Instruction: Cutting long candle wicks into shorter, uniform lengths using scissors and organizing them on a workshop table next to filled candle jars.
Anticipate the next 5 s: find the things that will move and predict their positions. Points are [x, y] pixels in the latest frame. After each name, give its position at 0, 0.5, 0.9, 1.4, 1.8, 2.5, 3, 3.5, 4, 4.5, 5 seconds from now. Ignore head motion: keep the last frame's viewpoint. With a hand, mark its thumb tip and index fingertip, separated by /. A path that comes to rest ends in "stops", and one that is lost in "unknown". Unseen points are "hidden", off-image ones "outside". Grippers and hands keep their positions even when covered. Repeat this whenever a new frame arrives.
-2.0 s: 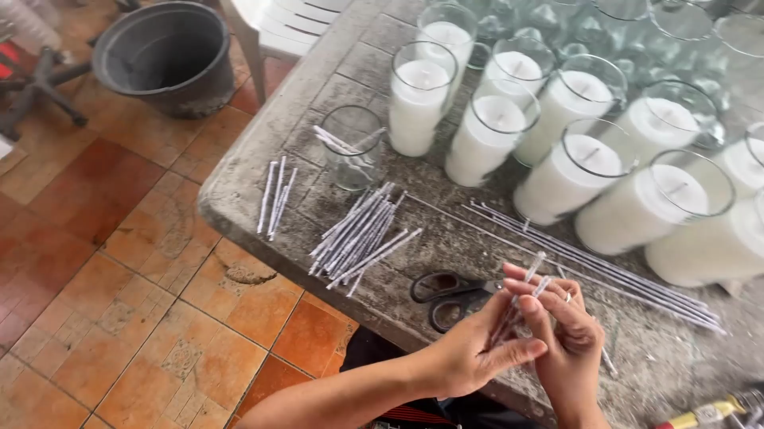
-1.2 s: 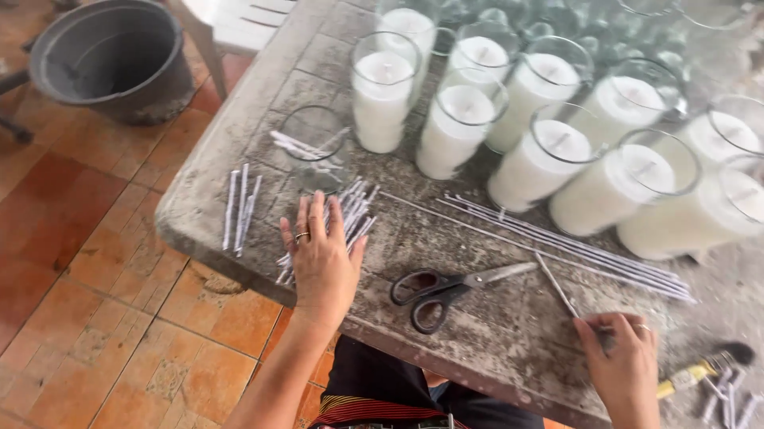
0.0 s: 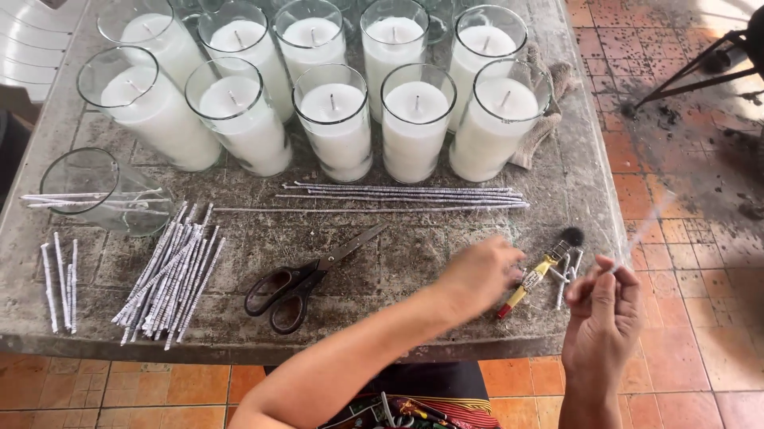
short white wick: [639, 235] [503, 223] [419, 242] [394, 240] [410, 239] [398, 273] [383, 303] [388, 296] [416, 236] stops
long white wick: [370, 210] [362, 223] [412, 132] [375, 137] [417, 126] [351, 144] [291, 181] [283, 178] [212, 205] [282, 218] [363, 212]
left hand: [519, 277]/[523, 266] [391, 234]/[408, 231] [374, 188]/[316, 129] [357, 210]/[364, 180] [400, 345]/[362, 233] [320, 258]/[336, 214] [298, 275]/[309, 288] [308, 265]/[315, 280] [341, 281]/[347, 280] [381, 254]/[379, 267] [259, 310]/[299, 255]
right hand: [606, 278]/[599, 263] [510, 253]/[506, 233] [410, 295]/[396, 279] [384, 291]/[363, 272] [391, 279]/[375, 258] [390, 331]/[373, 326] [397, 350]/[380, 355] [396, 343]/[375, 339] [361, 288]/[355, 276] [392, 269]/[384, 263] [422, 249]/[416, 238]

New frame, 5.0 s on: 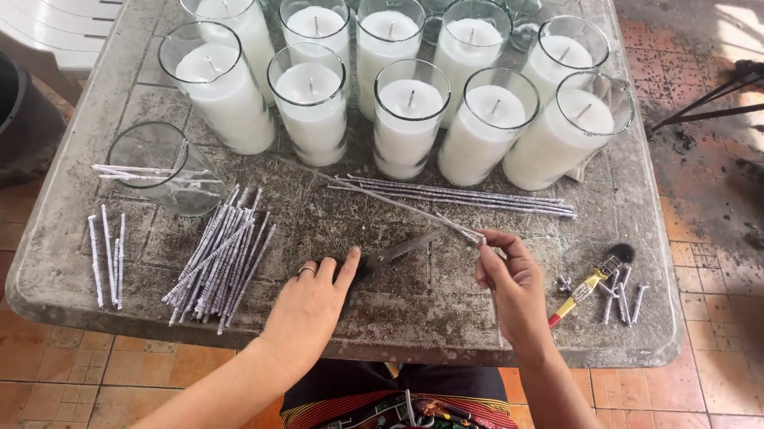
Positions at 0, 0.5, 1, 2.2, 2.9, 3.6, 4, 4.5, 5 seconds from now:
black-handled scissors: [372, 262] [394, 320] [367, 330] [375, 305] [343, 310] stops
short white wick: [466, 232] [466, 232] [466, 232] [466, 232] [461, 238] [451, 238] [439, 244] [393, 310] [379, 316]
long white wick: [412, 210] [393, 225] [368, 218] [352, 224] [372, 209] [450, 156] [436, 157] [350, 218] [350, 227]
left hand: [309, 299]/[354, 247] [365, 371]/[370, 358] [384, 347]/[390, 351] [380, 337]/[374, 305] [397, 240]/[406, 254] [467, 330]/[471, 278] [458, 338]/[477, 279] [357, 251]/[363, 271] [372, 267]/[370, 283]
right hand: [484, 251]/[477, 240] [461, 284]/[466, 279] [453, 296]/[456, 291] [471, 235]/[484, 226] [465, 274]/[454, 268] [460, 284]/[435, 258] [448, 303]/[429, 301] [448, 340]/[431, 330] [447, 341]/[426, 327]

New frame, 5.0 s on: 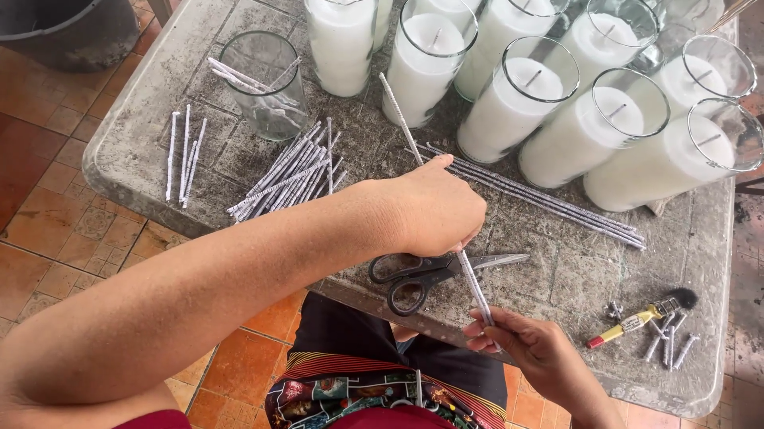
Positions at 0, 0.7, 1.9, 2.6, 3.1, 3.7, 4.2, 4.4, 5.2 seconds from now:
black-handled scissors: [444, 271] [444, 271] [457, 266] [457, 276] [426, 283] [444, 247] stops
short white wick: [474, 281] [584, 220] [584, 220] [584, 220] [584, 220] [584, 220] [541, 235] [578, 227] [620, 230]
long white wick: [434, 193] [432, 211] [544, 247] [475, 218] [454, 177] [454, 177] [454, 177] [453, 173] [440, 178]
short white wick: hidden hidden hidden hidden [515, 288] [483, 252] [271, 172] stops
left hand: [447, 238]/[441, 252] [460, 229]/[446, 240] [393, 282]/[430, 246] [420, 312]/[422, 297] [436, 297]/[442, 304] [479, 267]/[492, 260] [357, 179]/[370, 151] [399, 172]/[401, 153] [403, 174]/[393, 173]
right hand: [492, 331]/[471, 313] [545, 270]/[551, 243] [545, 238]/[541, 228] [510, 263]/[515, 262] [500, 275]/[501, 274] [508, 243]/[509, 227] [558, 260]/[564, 261] [588, 263]/[591, 266] [586, 265]/[581, 256]

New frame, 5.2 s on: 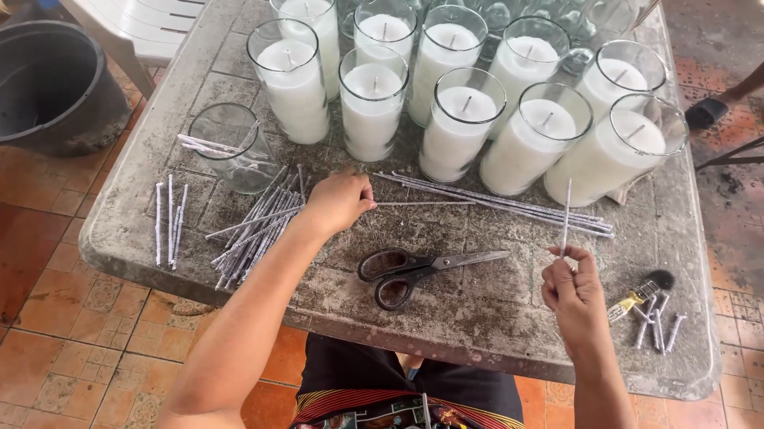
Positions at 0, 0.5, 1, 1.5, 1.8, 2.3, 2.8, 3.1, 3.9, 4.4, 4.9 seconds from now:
short white wick: [566, 226] [473, 238] [494, 229] [507, 218] [507, 219] [472, 249] [425, 295] [423, 295] [487, 225] stops
long white wick: [406, 204] [442, 234] [492, 210] [507, 207] [507, 210] [470, 240] [441, 274] [441, 273] [460, 266] [470, 260] [507, 253]
left hand: [374, 205]/[365, 205] [439, 200]/[443, 197] [492, 302]/[489, 204] [497, 321]/[491, 249] [490, 302]/[484, 241] [483, 322]/[492, 227] [419, 239]/[411, 259] [422, 247]/[419, 261] [447, 257]/[442, 260] [448, 255]/[436, 266] [389, 282]/[408, 254]
right hand: [556, 263]/[550, 254] [472, 283]/[450, 270] [487, 279]/[466, 261] [490, 282]/[479, 262] [486, 286]/[478, 267] [472, 314]/[459, 293] [474, 344]/[454, 328] [473, 345]/[453, 328] [491, 279]/[501, 235] [455, 261]/[443, 254] [498, 249]/[493, 236]

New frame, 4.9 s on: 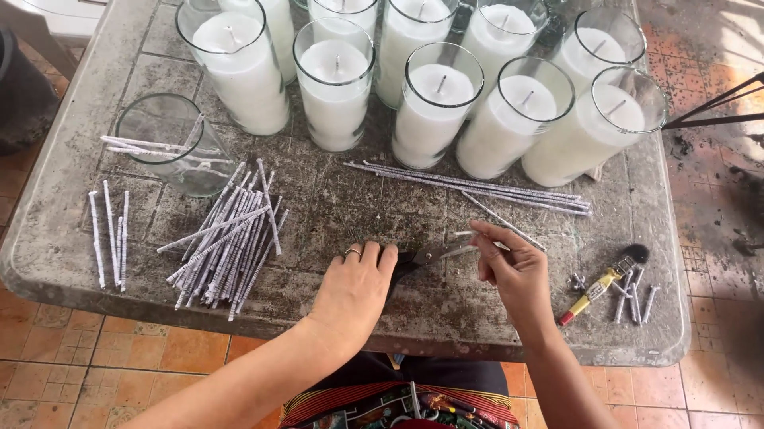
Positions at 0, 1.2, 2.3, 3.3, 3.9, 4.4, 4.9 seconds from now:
black-handled scissors: [408, 262] [399, 288] [392, 264] stops
short white wick: [504, 222] [504, 222] [459, 219] [472, 231] [452, 238] [478, 234] [568, 243]
long white wick: [492, 244] [455, 263] [452, 230] [464, 228] [310, 206] stops
left hand: [369, 283]/[388, 251] [404, 327]/[387, 318] [469, 246]/[460, 228] [477, 314]/[462, 233] [257, 230]/[184, 196] [273, 224]/[222, 193] [411, 213]/[389, 231]
right hand: [482, 240]/[475, 226] [466, 269]/[463, 257] [463, 268]/[459, 253] [463, 292]/[450, 271] [446, 289]/[432, 274] [467, 284]/[453, 269] [542, 278]/[538, 281]

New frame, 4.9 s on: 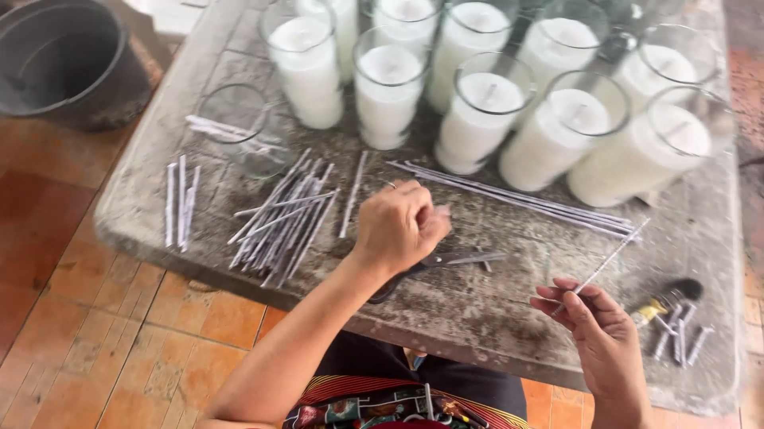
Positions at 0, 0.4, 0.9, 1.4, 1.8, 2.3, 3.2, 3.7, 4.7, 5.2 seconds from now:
short white wick: [604, 265] [689, 286] [578, 235] [525, 244] [494, 248] [500, 230] [455, 300] [457, 299] [562, 248] [562, 248]
long white wick: [519, 203] [524, 214] [503, 217] [546, 131] [498, 147] [510, 136] [380, 169] [380, 170] [406, 220] [446, 226]
left hand: [443, 213]/[419, 229] [470, 204]/[470, 196] [475, 212]/[470, 199] [483, 176]/[421, 96] [496, 241]/[495, 231] [497, 328]/[482, 240] [413, 253]/[419, 268] [420, 246]/[409, 264] [474, 262]/[469, 266] [515, 244]/[512, 248]
right hand: [572, 298]/[567, 300] [643, 304]/[626, 296] [599, 263]/[597, 249] [514, 289]/[496, 275] [488, 292]/[468, 273] [486, 285]/[473, 277] [479, 348]/[460, 341] [481, 348]/[463, 343] [483, 273]/[476, 261] [529, 246]/[526, 246]

